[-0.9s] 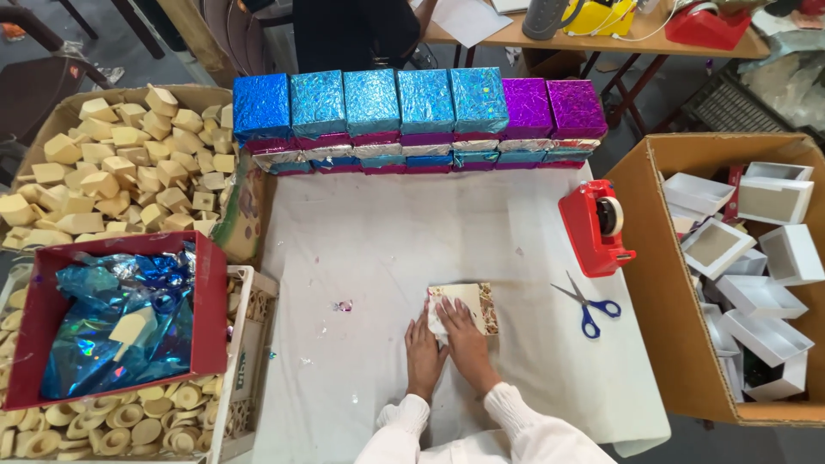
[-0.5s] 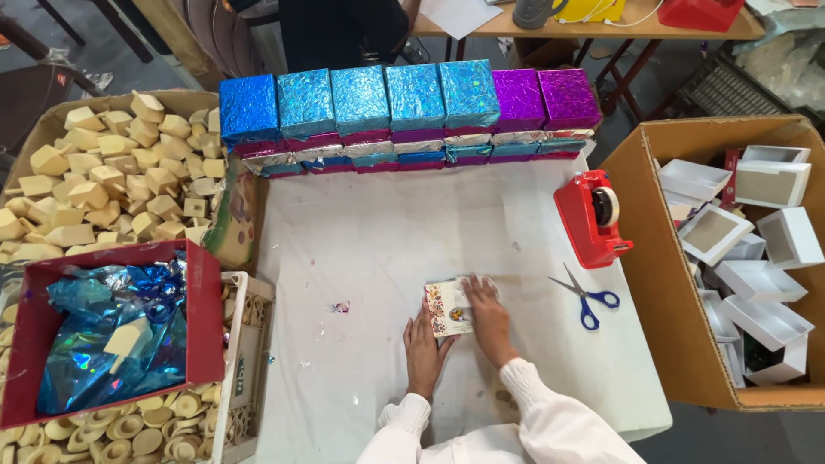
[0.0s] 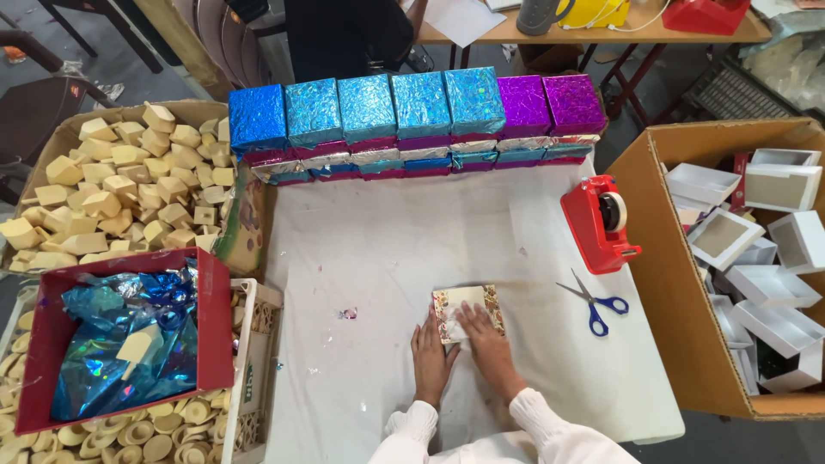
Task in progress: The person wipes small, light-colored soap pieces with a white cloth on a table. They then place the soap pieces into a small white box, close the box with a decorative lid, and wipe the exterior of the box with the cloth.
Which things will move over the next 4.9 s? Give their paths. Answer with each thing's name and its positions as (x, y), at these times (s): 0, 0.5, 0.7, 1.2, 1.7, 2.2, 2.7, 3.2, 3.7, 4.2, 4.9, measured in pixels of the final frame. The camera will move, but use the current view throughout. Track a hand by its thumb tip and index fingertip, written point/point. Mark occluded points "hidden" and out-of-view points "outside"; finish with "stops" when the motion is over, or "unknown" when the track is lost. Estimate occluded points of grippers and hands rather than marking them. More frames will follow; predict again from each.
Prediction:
white cloth: (458, 324) (450, 327) (473, 321) (462, 323) (441, 320) (476, 296) (474, 310) (465, 331) (446, 328) (459, 307) (448, 310)
right hand: (474, 336)/(456, 307) (470, 340)/(451, 312) (480, 334)/(464, 308) (476, 336)/(458, 309) (460, 337)/(441, 306) (470, 320)/(456, 289) (483, 324)/(463, 297) (481, 341)/(458, 315) (468, 341)/(446, 315) (469, 325)/(452, 296) (464, 328)/(447, 298)

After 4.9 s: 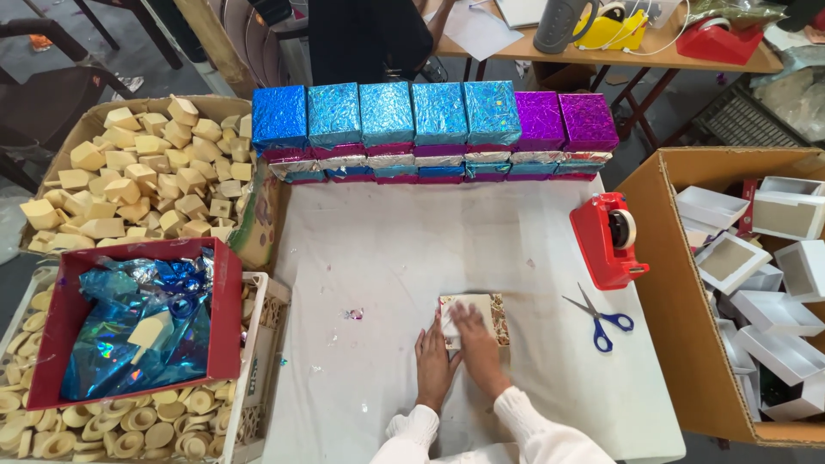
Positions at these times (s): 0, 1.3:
white cloth: (454, 318) (473, 316)

